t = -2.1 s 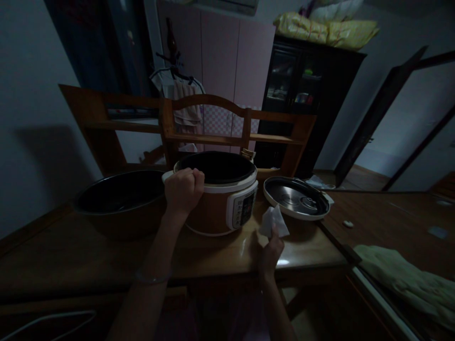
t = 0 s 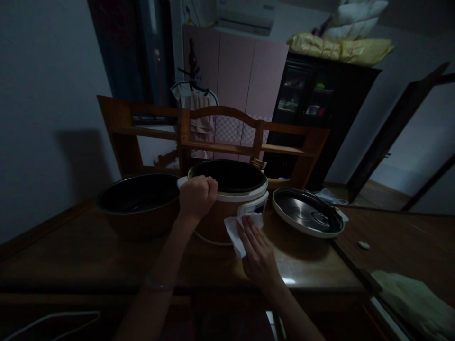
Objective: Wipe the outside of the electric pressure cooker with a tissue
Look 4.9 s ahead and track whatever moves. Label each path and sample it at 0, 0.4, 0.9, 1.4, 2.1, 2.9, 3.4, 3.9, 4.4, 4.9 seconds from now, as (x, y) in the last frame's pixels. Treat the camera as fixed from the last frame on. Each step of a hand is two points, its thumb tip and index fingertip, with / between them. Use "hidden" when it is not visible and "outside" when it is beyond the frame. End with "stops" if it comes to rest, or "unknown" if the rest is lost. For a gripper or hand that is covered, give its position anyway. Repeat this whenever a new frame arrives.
white tissue: (240, 232) (240, 243) (260, 240) (240, 229) (246, 248) (286, 227) (276, 206) (263, 208) (269, 232) (276, 232)
right hand: (250, 252)/(239, 226) (251, 263)/(237, 238) (260, 264)/(257, 235) (246, 251)/(234, 226) (251, 270)/(241, 244) (289, 239)/(287, 219) (277, 212)/(277, 194) (263, 222)/(262, 201) (269, 239)/(263, 225) (276, 236)/(267, 231)

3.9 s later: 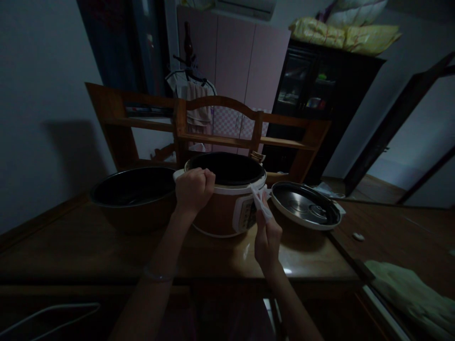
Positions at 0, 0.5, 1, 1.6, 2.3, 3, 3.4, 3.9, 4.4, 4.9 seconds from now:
white tissue: (261, 200) (267, 224) (274, 224) (273, 223) (253, 199) (233, 231) (262, 236) (284, 241) stops
left hand: (208, 172)/(208, 181) (209, 172)/(208, 181) (208, 171)/(209, 182) (209, 172)/(208, 182) (209, 172)/(209, 181) (208, 171)/(209, 181) (214, 170)/(209, 182) (209, 166)/(206, 178) (204, 159)/(209, 170) (208, 161)/(208, 162)
right hand: (261, 214)/(261, 194) (266, 230)/(261, 217) (274, 228)/(265, 223) (274, 228)/(266, 221) (250, 220)/(253, 197) (239, 254)/(232, 227) (265, 254)/(262, 232) (290, 247)/(281, 244) (292, 247)/(283, 240) (290, 246)/(281, 240)

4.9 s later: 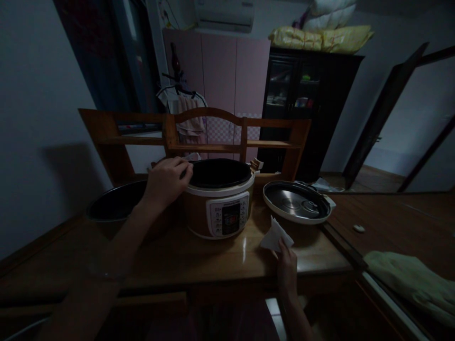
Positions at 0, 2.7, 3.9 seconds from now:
white tissue: (276, 238) (244, 239) (258, 218)
left hand: (192, 169)/(194, 170) (192, 181)/(207, 184) (192, 181)/(207, 184)
right hand: (281, 242)/(274, 238) (250, 239)/(244, 235) (257, 223)/(252, 217)

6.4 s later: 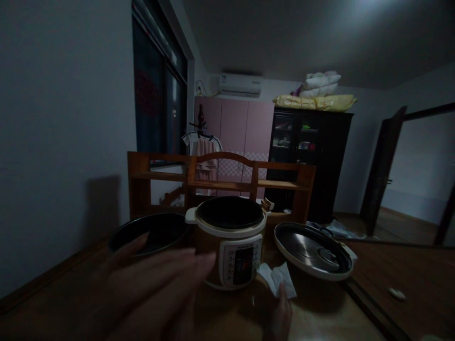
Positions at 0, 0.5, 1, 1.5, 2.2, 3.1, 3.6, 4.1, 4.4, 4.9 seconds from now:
white tissue: hidden hidden (292, 271) (262, 259) (257, 241) (223, 278) (236, 288) (267, 261) (258, 260) (243, 275)

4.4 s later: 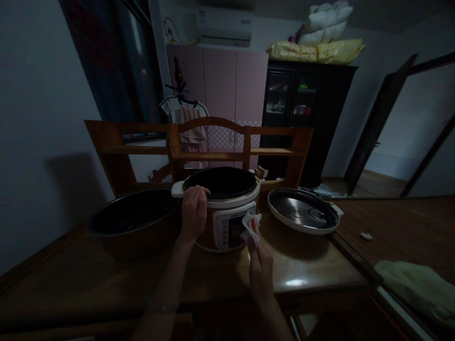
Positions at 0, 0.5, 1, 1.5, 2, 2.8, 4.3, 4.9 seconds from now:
white tissue: (251, 225) (237, 239) (233, 256) (271, 250) (262, 227) (268, 223) (240, 240) (242, 219)
right hand: (251, 239)/(251, 221) (240, 258)/(238, 234) (240, 282)/(231, 254) (276, 259)/(270, 247) (267, 229)/(258, 225) (268, 236)/(267, 214) (243, 266)/(234, 240) (248, 242)/(241, 218)

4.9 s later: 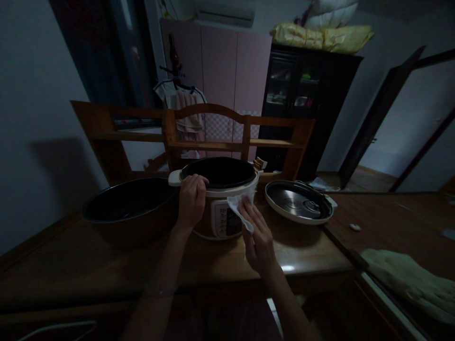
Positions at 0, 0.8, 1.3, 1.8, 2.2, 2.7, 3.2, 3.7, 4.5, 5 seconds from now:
white tissue: (241, 208) (235, 217) (234, 230) (235, 233) (236, 236) (244, 244) (245, 247) (258, 245) (259, 213) (261, 208)
right hand: (246, 230)/(240, 207) (239, 241)/(231, 217) (239, 250)/(232, 226) (239, 256)/(232, 231) (239, 259)/(232, 234) (251, 248)/(244, 257) (253, 246)/(253, 263) (266, 243)/(259, 253) (261, 219)/(253, 214) (263, 215)/(257, 211)

